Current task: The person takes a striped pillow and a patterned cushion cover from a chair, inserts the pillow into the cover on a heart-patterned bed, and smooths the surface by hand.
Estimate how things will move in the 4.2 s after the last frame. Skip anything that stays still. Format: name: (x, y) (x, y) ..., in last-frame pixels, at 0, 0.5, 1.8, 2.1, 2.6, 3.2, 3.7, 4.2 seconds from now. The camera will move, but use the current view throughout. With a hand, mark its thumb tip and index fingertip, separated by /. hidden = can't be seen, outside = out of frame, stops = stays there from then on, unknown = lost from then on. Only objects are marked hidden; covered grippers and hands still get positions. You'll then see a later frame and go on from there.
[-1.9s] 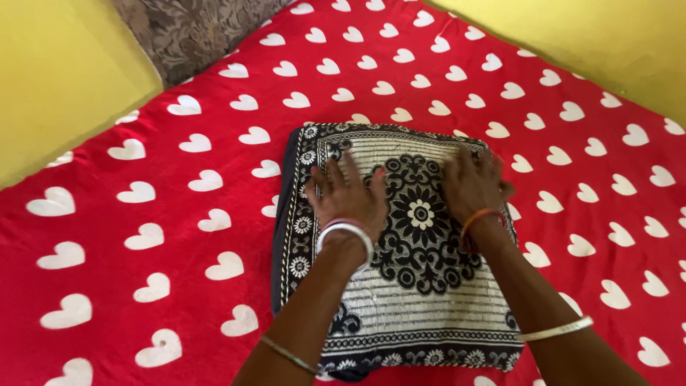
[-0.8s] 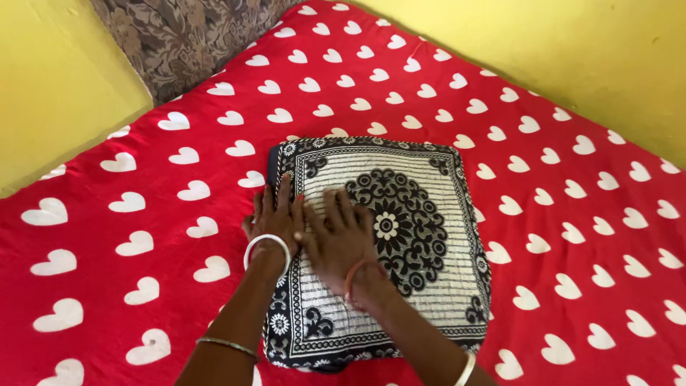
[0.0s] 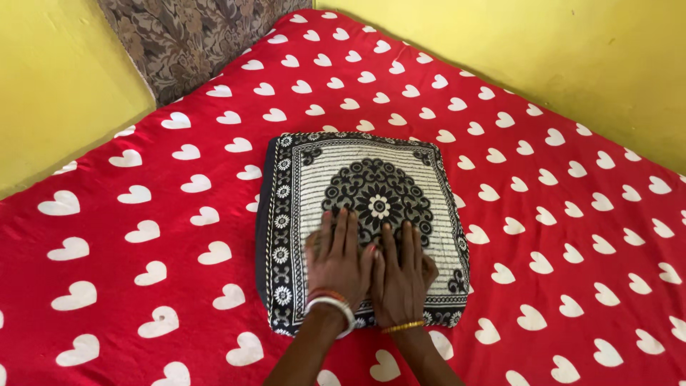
left hand: (371, 245)/(351, 213) (342, 206)/(316, 180) (359, 190)/(338, 171) (386, 162)/(375, 145) (312, 181)/(290, 162) (302, 185)/(282, 165) (295, 192)/(281, 197) (328, 248)/(295, 222)
right hand: (381, 255)/(390, 225) (415, 227)/(427, 206) (396, 159)/(401, 149) (400, 167)/(404, 154) (400, 160)/(407, 152) (361, 236)/(355, 205) (431, 216)/(454, 204) (394, 243)/(408, 213)

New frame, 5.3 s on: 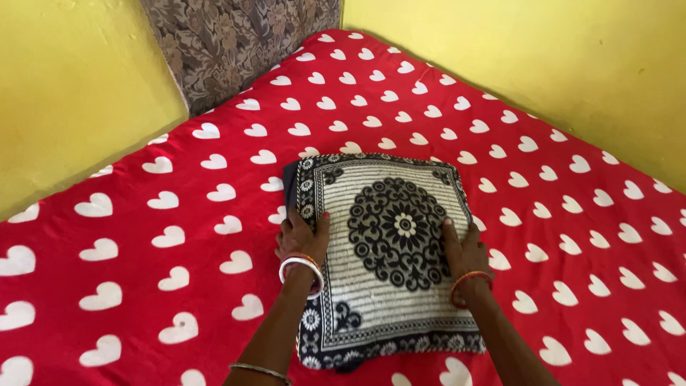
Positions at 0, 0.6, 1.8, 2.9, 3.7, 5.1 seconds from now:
black-and-white patterned cushion: (392, 241) (400, 262) (397, 250) (366, 197) (345, 98) (305, 74)
left hand: (329, 215)/(292, 208) (311, 173)/(297, 185) (340, 251)/(289, 236) (295, 206)/(263, 214) (283, 116)/(274, 104) (318, 101)/(304, 74)
right hand: (448, 224)/(474, 227) (440, 182)/(456, 199) (455, 258)/(484, 248) (410, 203)/(418, 212) (396, 76)/(399, 71) (319, 80)/(332, 60)

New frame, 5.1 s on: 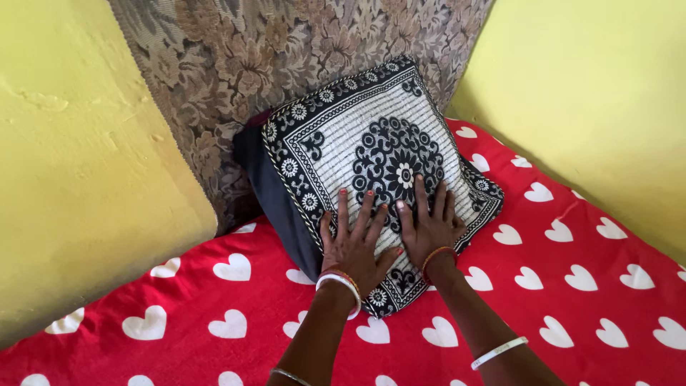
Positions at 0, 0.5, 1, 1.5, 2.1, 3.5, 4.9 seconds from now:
left hand: (399, 249)/(383, 204) (400, 257)/(381, 203) (386, 352)/(377, 302) outside/(343, 382) outside outside outside
right hand: (401, 206)/(421, 178) (412, 228)/(436, 207) (398, 323)/(430, 296) outside outside outside outside

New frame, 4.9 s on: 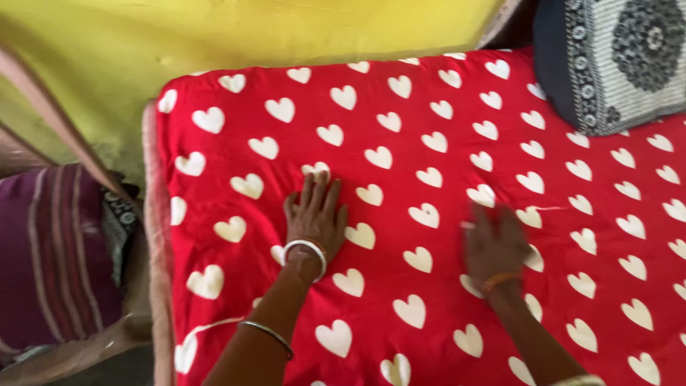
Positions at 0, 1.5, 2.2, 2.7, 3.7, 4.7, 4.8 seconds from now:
purple striped pillow: (45, 257) (45, 257) (26, 274) outside (271, 74) (473, 233) (473, 233)
left hand: (344, 208)/(334, 178) (79, 209)/(68, 197) (37, 257)/outside outside (309, 3)/outside (430, 225)/(423, 174) (431, 213)/(422, 172)
right hand: (466, 234)/(477, 208) (136, 224)/(134, 193) (113, 232)/(104, 210) (77, 222)/(77, 194) (398, 87)/(387, 79) (413, 200)/(423, 170) (417, 191)/(421, 161)

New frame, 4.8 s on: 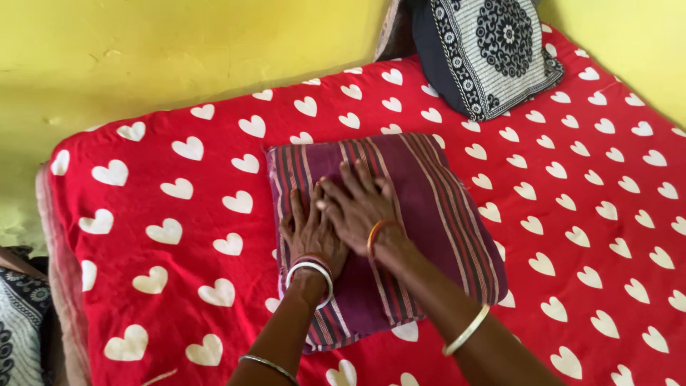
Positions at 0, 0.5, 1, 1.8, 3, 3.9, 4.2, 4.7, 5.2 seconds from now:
purple striped pillow: (382, 231) (380, 225) (451, 217) (564, 240) stops
left hand: (344, 221)/(330, 187) (339, 207)/(307, 186) (393, 170)/(382, 131) (503, 247)/(495, 214) (573, 208)/(558, 178) (526, 235)/(513, 202) (505, 239)/(495, 205) (549, 229)/(540, 195) (540, 236)/(532, 212)
right hand: (326, 205)/(326, 177) (466, 217)/(475, 196) (550, 215)/(551, 191) (482, 188)/(485, 165) (549, 203)/(555, 173) (645, 258)/(666, 256) (528, 255)/(546, 231) (575, 208)/(587, 190) (510, 168)/(501, 154)

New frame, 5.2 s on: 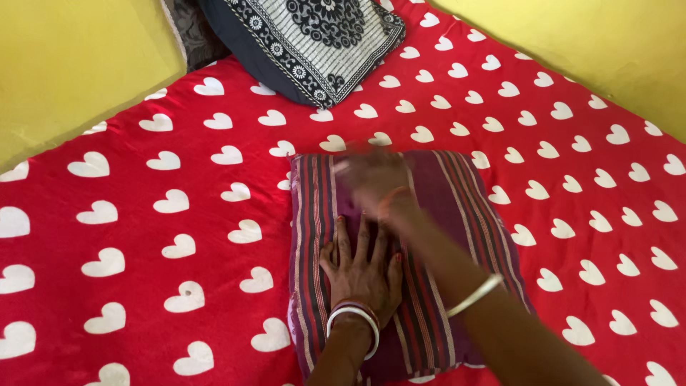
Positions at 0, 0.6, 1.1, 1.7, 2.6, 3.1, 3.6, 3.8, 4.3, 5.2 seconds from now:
purple striped pillow: (402, 255) (404, 264) (497, 230) (416, 296) (402, 276) (401, 258) stops
left hand: (395, 259)/(383, 228) (401, 265)/(385, 228) (424, 206)/(387, 173) (276, 242)/(276, 248) (325, 246)/(290, 225) (358, 237)/(331, 203) (381, 241)/(354, 205) (412, 264)/(392, 222) (361, 215)/(333, 184) (413, 187)/(385, 154)
right hand: (351, 180)/(343, 165) (475, 212)/(490, 203) (555, 125)/(542, 112) (325, 256)/(331, 225) (453, 208)/(462, 193) (398, 213)/(419, 187) (505, 232)/(517, 213) (423, 243)/(431, 208) (396, 156)/(403, 141) (448, 199)/(459, 179)

